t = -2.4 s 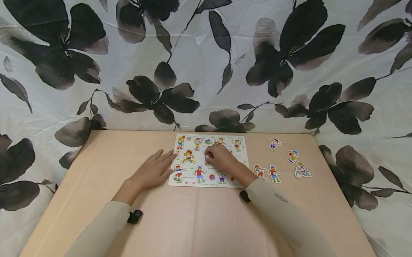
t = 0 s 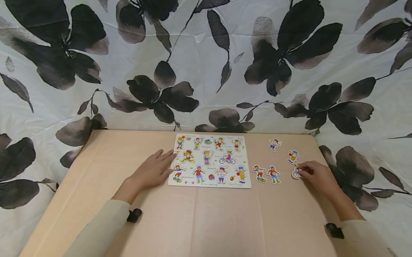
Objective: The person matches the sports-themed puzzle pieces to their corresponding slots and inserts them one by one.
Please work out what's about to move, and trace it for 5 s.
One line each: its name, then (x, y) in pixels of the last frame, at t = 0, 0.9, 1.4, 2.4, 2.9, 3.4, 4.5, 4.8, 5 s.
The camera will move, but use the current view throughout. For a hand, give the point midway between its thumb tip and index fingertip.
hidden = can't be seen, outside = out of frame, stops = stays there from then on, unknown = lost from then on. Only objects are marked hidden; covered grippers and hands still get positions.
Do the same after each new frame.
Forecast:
cyclist puzzle piece: (300, 171) (257, 157) (235, 156) (227, 156) stops
skateboarder puzzle piece: (259, 173) (259, 173) (259, 173) (259, 173) (259, 173) (259, 173) (258, 173) (251, 169) (242, 167)
right hand: (299, 172) (256, 157) (232, 157) (223, 158) (228, 156) (247, 155) (257, 171) (250, 167) (240, 165)

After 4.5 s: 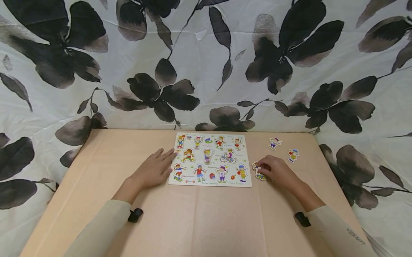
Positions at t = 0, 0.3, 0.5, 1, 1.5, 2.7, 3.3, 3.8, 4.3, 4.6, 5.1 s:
skateboarder puzzle piece: (259, 171) (252, 167) (243, 166) (215, 165) (193, 167) (178, 172) stops
right hand: (257, 170) (251, 165) (241, 164) (212, 164) (189, 166) (175, 172) (197, 169) (233, 166) (266, 171) (272, 173) (273, 174)

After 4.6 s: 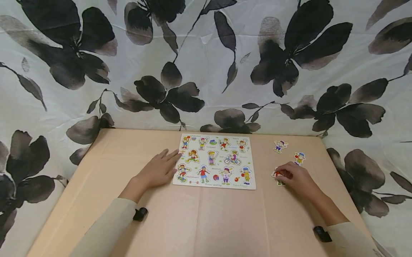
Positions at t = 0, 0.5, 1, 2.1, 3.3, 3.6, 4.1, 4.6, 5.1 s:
red-shirted roller skater puzzle piece: (279, 176) (278, 176) (262, 171) (213, 171) (204, 173) stops
right hand: (276, 176) (277, 177) (261, 172) (208, 171) (199, 176) (209, 171) (241, 165) (273, 148) (280, 145)

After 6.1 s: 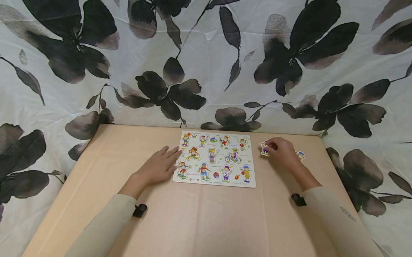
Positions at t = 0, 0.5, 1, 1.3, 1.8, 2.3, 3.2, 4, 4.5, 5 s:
child in purple trousers puzzle piece: (265, 149) (250, 160) (233, 170) (228, 172) stops
basketball player puzzle piece: (301, 156) (301, 156) (301, 156) (301, 156) (301, 156) (301, 156) hidden (299, 158) (296, 158) (281, 160)
right hand: (266, 147) (247, 159) (231, 170) (226, 173) (224, 175) (223, 175) (275, 151) (299, 156) (297, 157) (283, 159)

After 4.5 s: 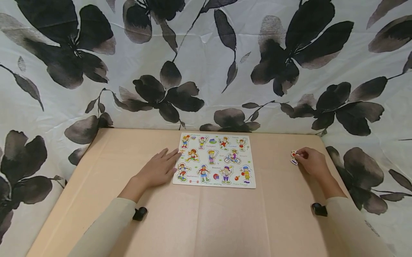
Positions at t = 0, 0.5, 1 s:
basketball player puzzle piece: (295, 157) (280, 160) (262, 166)
right hand: (297, 156) (282, 159) (263, 166)

